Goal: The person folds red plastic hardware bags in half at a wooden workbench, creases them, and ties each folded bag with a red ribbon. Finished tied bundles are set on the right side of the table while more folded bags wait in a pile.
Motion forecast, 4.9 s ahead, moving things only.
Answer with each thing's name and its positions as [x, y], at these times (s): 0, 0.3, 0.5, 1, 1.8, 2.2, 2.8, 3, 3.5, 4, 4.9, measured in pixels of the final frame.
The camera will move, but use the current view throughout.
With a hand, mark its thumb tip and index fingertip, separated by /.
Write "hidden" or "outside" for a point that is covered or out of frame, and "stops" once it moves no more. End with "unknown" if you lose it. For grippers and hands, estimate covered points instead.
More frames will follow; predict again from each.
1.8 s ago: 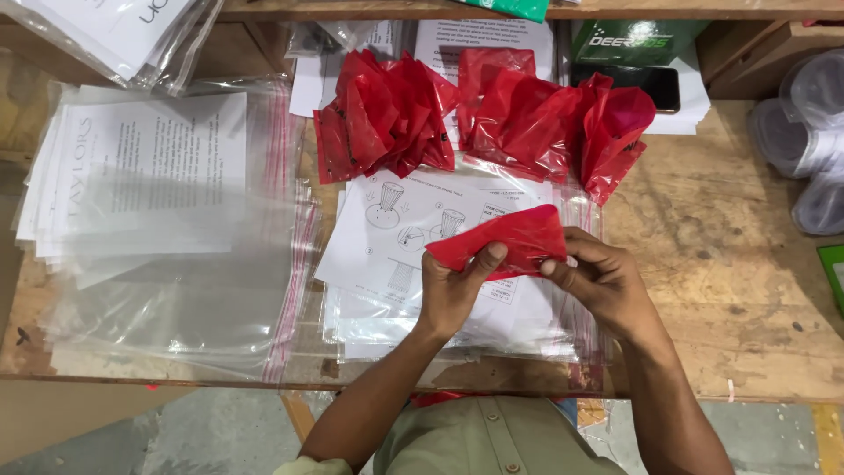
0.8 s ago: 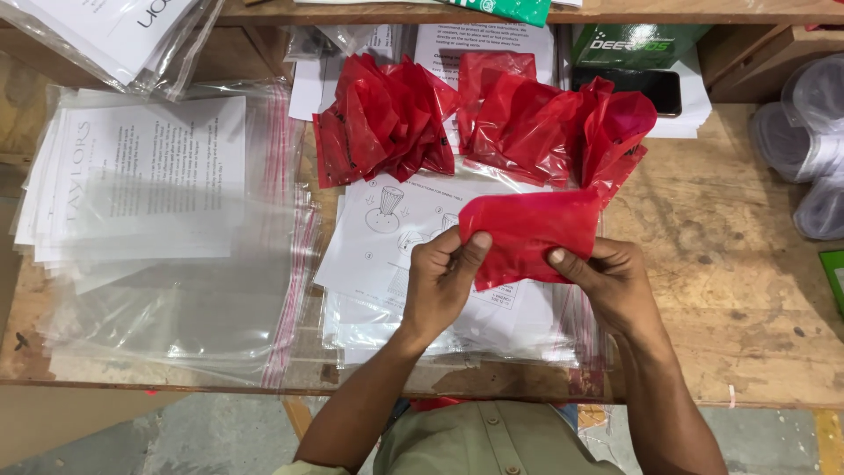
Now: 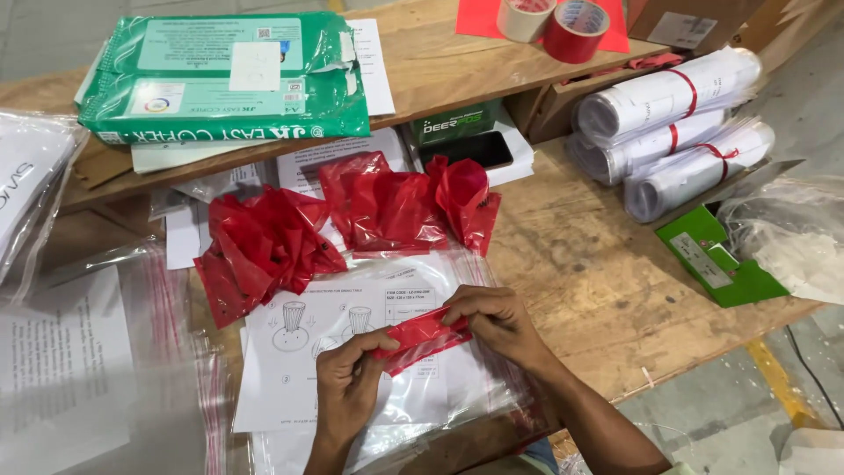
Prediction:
red plastic hardware bag: [422, 338] [414, 341] [423, 347] [427, 359] [426, 353] [429, 356] [434, 352] [431, 350] [427, 359] [441, 338] [440, 367]
left hand: [380, 357]/[391, 344] [366, 364]/[389, 338] [395, 356]/[390, 338] [399, 362]/[391, 346] [391, 376]/[395, 354] [408, 363]/[405, 340] [408, 342]/[403, 334] [405, 342]/[401, 336] [395, 338]/[399, 339] [419, 355]/[414, 352] [429, 380]/[420, 362]
right hand: [474, 322]/[449, 323] [462, 333]/[447, 329] [453, 350]/[444, 334] [457, 349]/[451, 323] [470, 339]/[453, 333] [452, 346]/[447, 332] [458, 329]/[457, 322] [450, 366]/[456, 332] [454, 371]/[439, 376] [443, 359]/[435, 340] [457, 367]/[444, 356]

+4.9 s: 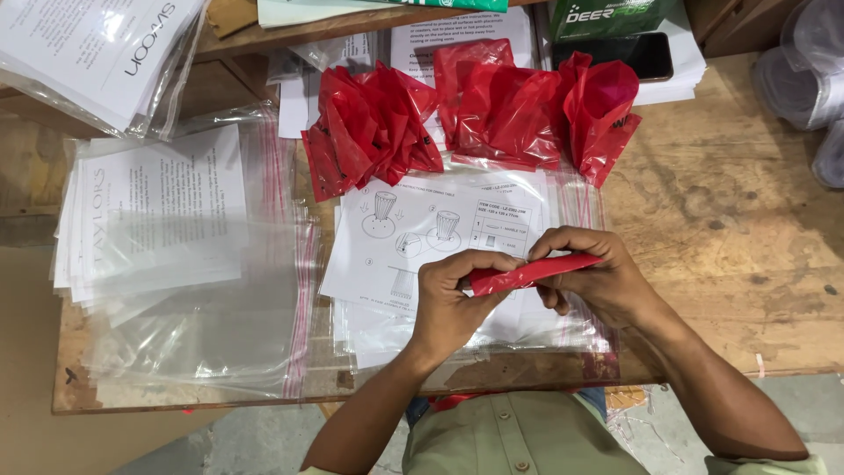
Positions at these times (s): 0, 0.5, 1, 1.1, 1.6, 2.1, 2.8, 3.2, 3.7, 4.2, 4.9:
red plastic hardware bag: [530, 273] [528, 280] [527, 285] [520, 281] [517, 283] [522, 282] [521, 290] [522, 298] [491, 326] [416, 385] [487, 466]
red ribbon: [451, 401] [451, 401] [451, 401] [451, 401] [451, 401] [451, 401] [451, 401] [451, 401] [451, 401] [451, 401] outside
left hand: [516, 284]/[511, 263] [508, 291]/[505, 276] [497, 292]/[501, 285] [492, 287]/[495, 282] [503, 284]/[505, 271] [509, 290]/[511, 276] [514, 299]/[513, 278] [510, 304]/[514, 291] [474, 335]/[474, 325] [399, 396]/[394, 382] [472, 470]/[473, 430]
right hand: [546, 277]/[535, 263] [541, 302]/[520, 265] [541, 304]/[522, 282] [530, 308]/[514, 285] [533, 285]/[523, 276] [536, 272]/[525, 268] [534, 296]/[526, 283] [540, 301]/[528, 290] [556, 340]/[547, 320] [586, 435]/[587, 409] [555, 432]/[546, 423]

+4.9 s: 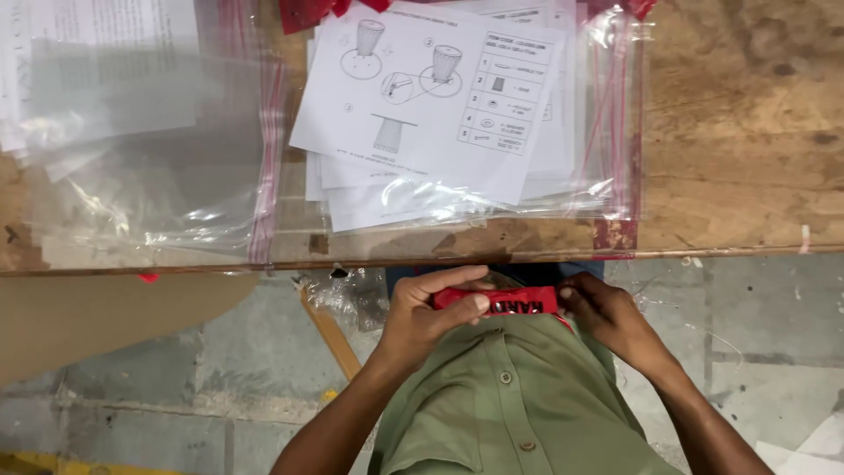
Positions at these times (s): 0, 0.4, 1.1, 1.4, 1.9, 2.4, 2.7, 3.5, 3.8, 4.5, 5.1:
red plastic hardware bag: [496, 301] [523, 284] [590, 296] [561, 253] [583, 262] [597, 244] [590, 314] [526, 246] [544, 256] [556, 353] [596, 240]
red ribbon: [563, 318] [561, 264] [643, 342] [640, 296] [615, 327] [591, 291] [574, 291] [559, 295] [563, 301] [568, 371] [550, 274]
left hand: [481, 301]/[483, 270] [505, 285]/[511, 246] [584, 293]/[589, 279] [553, 256]/[555, 229] [581, 267]/[590, 243] [566, 247]/[579, 228] [572, 312]/[585, 291] [550, 280]/[549, 243] [545, 269]/[537, 262] [553, 314]/[556, 311] [561, 242]/[566, 225]
right hand: [566, 301]/[557, 296] [592, 308]/[584, 290] [662, 289]/[651, 256] [688, 252]/[686, 229] [651, 282]/[636, 255] [594, 283]/[577, 273] [595, 262]/[582, 257] [574, 249]/[566, 237] [569, 270]/[568, 265] [576, 347]/[542, 333] [596, 270]/[587, 257]

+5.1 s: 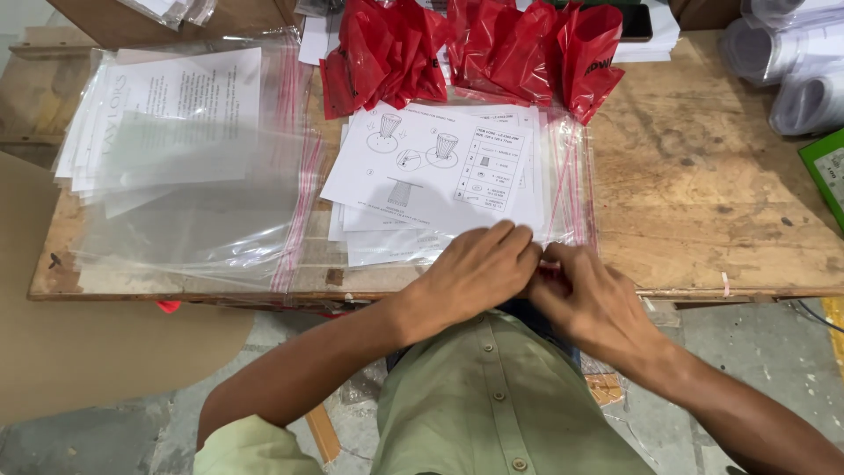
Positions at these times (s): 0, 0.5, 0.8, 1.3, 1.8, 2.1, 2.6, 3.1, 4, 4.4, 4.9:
red plastic hardware bag: [546, 268] [498, 198] [497, 213] [493, 227] [486, 218] [489, 217] [500, 234] [494, 236] [492, 228] [492, 231] [487, 236]
red ribbon: [508, 279] [501, 245] [497, 227] [491, 233] [481, 227] [484, 225] stops
left hand: [519, 271]/[522, 257] [499, 217]/[503, 202] [487, 230]/[490, 219] [483, 232]/[485, 225] [478, 211]/[486, 220] [479, 212]/[486, 217] [490, 223]/[494, 226] [492, 224]/[486, 219] [487, 230]/[484, 221] [481, 237]/[487, 224] [487, 238]/[486, 223]
right hand: [549, 295]/[540, 281] [505, 224]/[516, 207] [507, 220]/[511, 214] [514, 219]/[509, 217] [514, 222]/[500, 209] [505, 226]/[494, 211] [504, 216]/[485, 203] [501, 215]/[487, 203] [493, 218]/[489, 210] [493, 218]/[489, 214] [498, 222]/[489, 216]

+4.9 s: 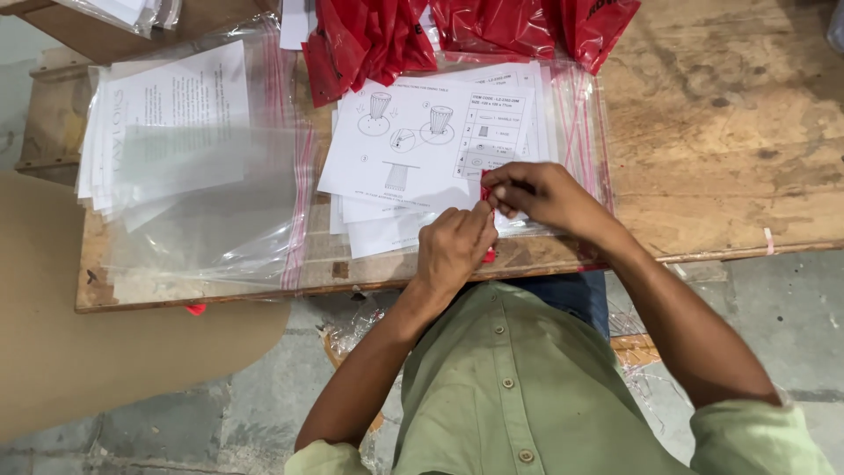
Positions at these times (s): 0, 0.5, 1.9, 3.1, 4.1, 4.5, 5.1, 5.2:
red plastic hardware bag: [488, 214] [496, 218] [495, 213] [509, 215] [505, 198] [499, 195] [479, 185] [491, 181]
left hand: [488, 216]/[485, 200] [485, 205]/[493, 213] [487, 206]/[489, 210] [487, 208]/[484, 215] [483, 197]/[484, 196] [483, 210]/[486, 195] [468, 197]/[474, 192] [473, 189]/[478, 187]
right hand: [497, 198]/[488, 193] [504, 209]/[499, 197] [511, 205]/[511, 204] [516, 205]/[518, 201] [515, 192]/[518, 184] [518, 182]/[519, 179] [513, 193]/[499, 194] [503, 202]/[493, 199]

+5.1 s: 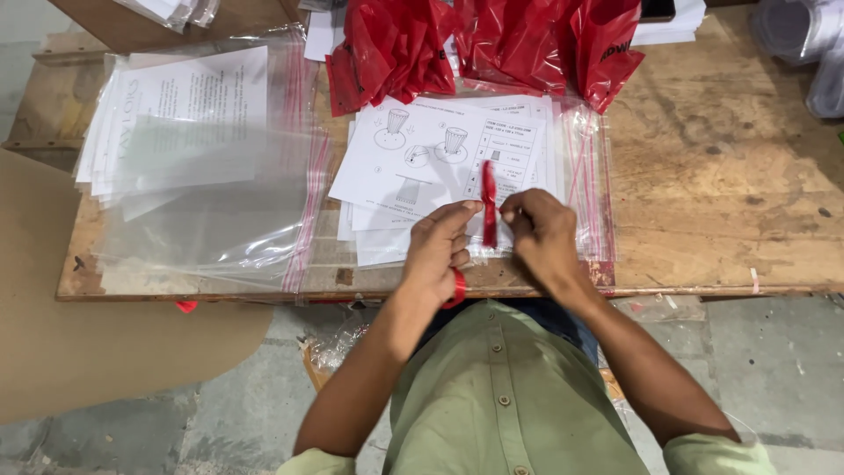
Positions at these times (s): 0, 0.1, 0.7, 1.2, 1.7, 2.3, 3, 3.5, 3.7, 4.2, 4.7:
red plastic hardware bag: [489, 205] [502, 202] [489, 214] [493, 212] [495, 213] [494, 215] [501, 217] [507, 229] stops
red ribbon: [488, 207] [490, 218] [501, 218] [510, 217] [510, 218] [507, 224] [512, 223] [507, 228] [508, 230] [511, 229] [519, 234]
left hand: [478, 215]/[483, 211] [484, 207]/[488, 206] [499, 229]/[514, 215] [512, 221]/[511, 214] [509, 224]/[507, 217] [508, 228]/[503, 226] [505, 240]/[506, 229] [495, 222]/[505, 220] [496, 225]/[506, 226] [505, 233]/[512, 230] [501, 235]/[502, 229]
right hand: [521, 215]/[507, 215] [512, 222]/[503, 219] [522, 216]/[522, 236] [524, 228]/[519, 197] [517, 227]/[522, 199] [520, 238]/[516, 220] [518, 239]/[519, 226] [527, 232]/[525, 218] [527, 239]/[522, 225] [515, 239]/[521, 226] [532, 235]/[542, 226]

